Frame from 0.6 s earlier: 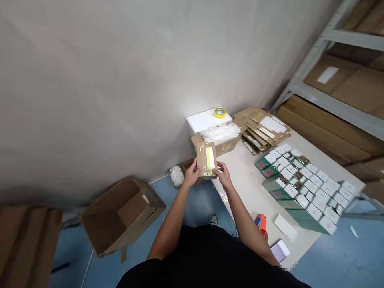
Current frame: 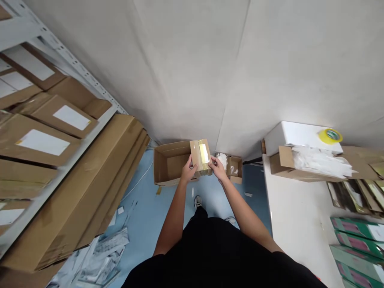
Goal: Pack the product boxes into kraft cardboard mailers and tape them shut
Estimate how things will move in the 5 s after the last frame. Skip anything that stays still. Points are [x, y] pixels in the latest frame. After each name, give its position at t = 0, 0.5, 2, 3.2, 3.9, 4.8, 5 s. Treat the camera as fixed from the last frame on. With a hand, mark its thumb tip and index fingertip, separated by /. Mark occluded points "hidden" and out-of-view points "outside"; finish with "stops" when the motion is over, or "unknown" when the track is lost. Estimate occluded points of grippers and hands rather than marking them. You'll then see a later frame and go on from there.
small taped kraft box: [201, 157] [173, 152] hidden hidden hidden hidden hidden
orange and blue tape dispenser: [308, 276] [308, 276] [308, 276] [310, 272] outside outside outside
left hand: [198, 164]/[191, 155] [173, 159]/[164, 154] [331, 187]/[328, 178] [341, 240]/[341, 239] outside outside outside
right hand: [209, 163]/[209, 158] [182, 149]/[183, 145] [345, 206]/[351, 201] [303, 271]/[306, 274] outside outside outside

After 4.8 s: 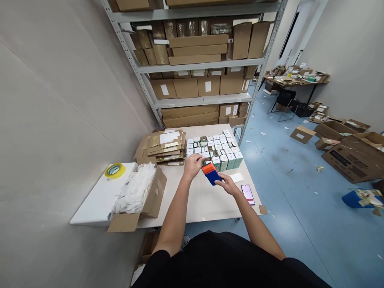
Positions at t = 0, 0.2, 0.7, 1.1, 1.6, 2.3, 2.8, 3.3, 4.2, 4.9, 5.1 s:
orange and blue tape dispenser: [212, 174] [207, 174] [197, 163] [154, 166] [101, 197] stops
green and white product box: [209, 165] [209, 165] [209, 165] [209, 165] [209, 165] [209, 165] [209, 165] [209, 165] [205, 163] [195, 173] [193, 179]
left hand: [204, 157]/[206, 160] [199, 154]/[200, 156] [164, 159]/[157, 148] [112, 176]/[111, 170] [39, 227]/[38, 222] [82, 197]/[82, 191] [167, 169]/[169, 163] [191, 163]/[191, 159] [204, 163]/[199, 160] [193, 174]/[192, 172] [191, 180]/[189, 177]
right hand: [215, 182]/[213, 180] [210, 182]/[208, 178] [198, 170]/[200, 170] [156, 174]/[158, 173] [105, 203]/[106, 200] [117, 192]/[116, 185] [182, 176]/[185, 169] [207, 167]/[209, 161] [210, 165]/[209, 159] [198, 174]/[198, 167] [195, 180]/[196, 172]

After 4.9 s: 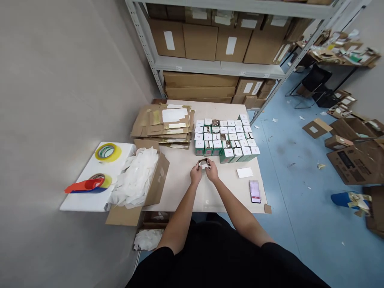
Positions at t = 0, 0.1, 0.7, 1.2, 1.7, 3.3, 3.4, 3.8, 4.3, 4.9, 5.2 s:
green and white product box: [203, 166] [199, 172] [193, 184] [193, 186] [193, 189] [188, 195] [189, 201] stops
pale blue tumbler: hidden hidden hidden hidden [195, 183] [192, 176] [193, 173] [190, 178] [193, 168] stops
left hand: [201, 166]/[199, 162] [198, 173]/[196, 168] [190, 183]/[194, 176] [192, 189]/[190, 176] [193, 189]/[193, 177] [194, 191]/[192, 175] [190, 181]/[186, 167] [195, 175]/[183, 144] [195, 164]/[178, 132] stops

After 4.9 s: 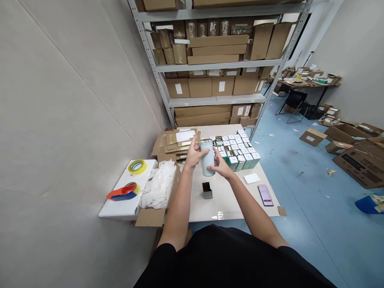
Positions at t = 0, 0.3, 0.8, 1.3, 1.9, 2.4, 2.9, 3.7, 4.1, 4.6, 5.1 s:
green and white product box: [207, 190] [207, 190] [207, 190] [207, 190] [207, 190] [207, 190] [208, 192] [210, 191] [209, 189] [208, 190] [200, 181]
pale blue tumbler: [208, 158] [208, 158] [208, 159] [207, 159] [207, 162] [205, 172] [203, 179] [206, 185] [207, 188] hidden hidden
left hand: [210, 149]/[196, 135] [211, 152]/[196, 137] [211, 152]/[197, 138] [211, 152]/[197, 137] [208, 153]/[199, 141] [204, 163]/[203, 157] [202, 173]/[199, 171] [207, 185]/[207, 182] [210, 195]/[209, 189] [207, 194]/[203, 187] [201, 184]/[196, 178]
right hand: [207, 167]/[214, 146] [206, 167]/[213, 147] [206, 169]/[214, 148] [206, 169]/[216, 148] [206, 169]/[214, 150] [209, 180]/[210, 163] [211, 188]/[212, 187] [212, 187]/[214, 192] [212, 188]/[213, 190] [209, 191]/[212, 188] [201, 179]/[203, 179]

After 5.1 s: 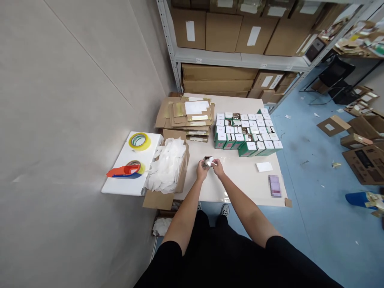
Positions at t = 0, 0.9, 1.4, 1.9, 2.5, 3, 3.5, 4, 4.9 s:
orange and blue tape dispenser: [127, 170] [127, 170] [127, 170] [125, 171] [205, 155] [247, 179] [252, 182] [258, 188] [258, 188]
left hand: [210, 168]/[205, 161] [191, 160]/[186, 152] [132, 185]/[123, 179] [91, 218]/[84, 214] [167, 160]/[164, 155] [217, 159]/[214, 153] [232, 158]/[229, 152] [210, 147]/[204, 139] [177, 113]/[175, 110]
right hand: [211, 163]/[212, 162] [211, 164]/[210, 156] [145, 174]/[140, 169] [134, 176]/[131, 176] [208, 162]/[206, 160] [251, 186]/[247, 183] [259, 184]/[259, 178] [230, 153]/[229, 146] [194, 116]/[194, 111]

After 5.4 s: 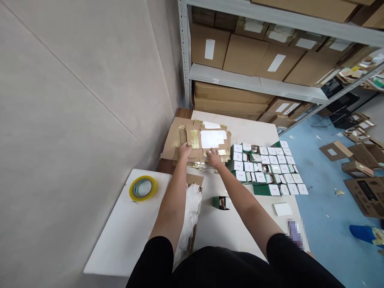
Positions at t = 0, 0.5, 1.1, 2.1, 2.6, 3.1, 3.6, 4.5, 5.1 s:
kraft mailer with large white label: [206, 139] [212, 137] [244, 160] [248, 222] [246, 228] [243, 227] [243, 227] [242, 232] [242, 235]
left hand: [192, 146]/[191, 144] [198, 145]/[197, 143] [222, 170]/[217, 155] [242, 244]/[228, 224] [241, 242]/[226, 217] [234, 235]/[227, 216] [235, 237]/[233, 225] [236, 242]/[226, 223] [234, 241]/[232, 225]
right hand: [208, 162]/[206, 152] [223, 148]/[225, 144] [274, 173]/[276, 166] [270, 235]/[269, 225] [268, 243]/[268, 230] [262, 255]/[261, 236] [261, 246]/[259, 233] [257, 243]/[260, 231] [259, 243]/[265, 229]

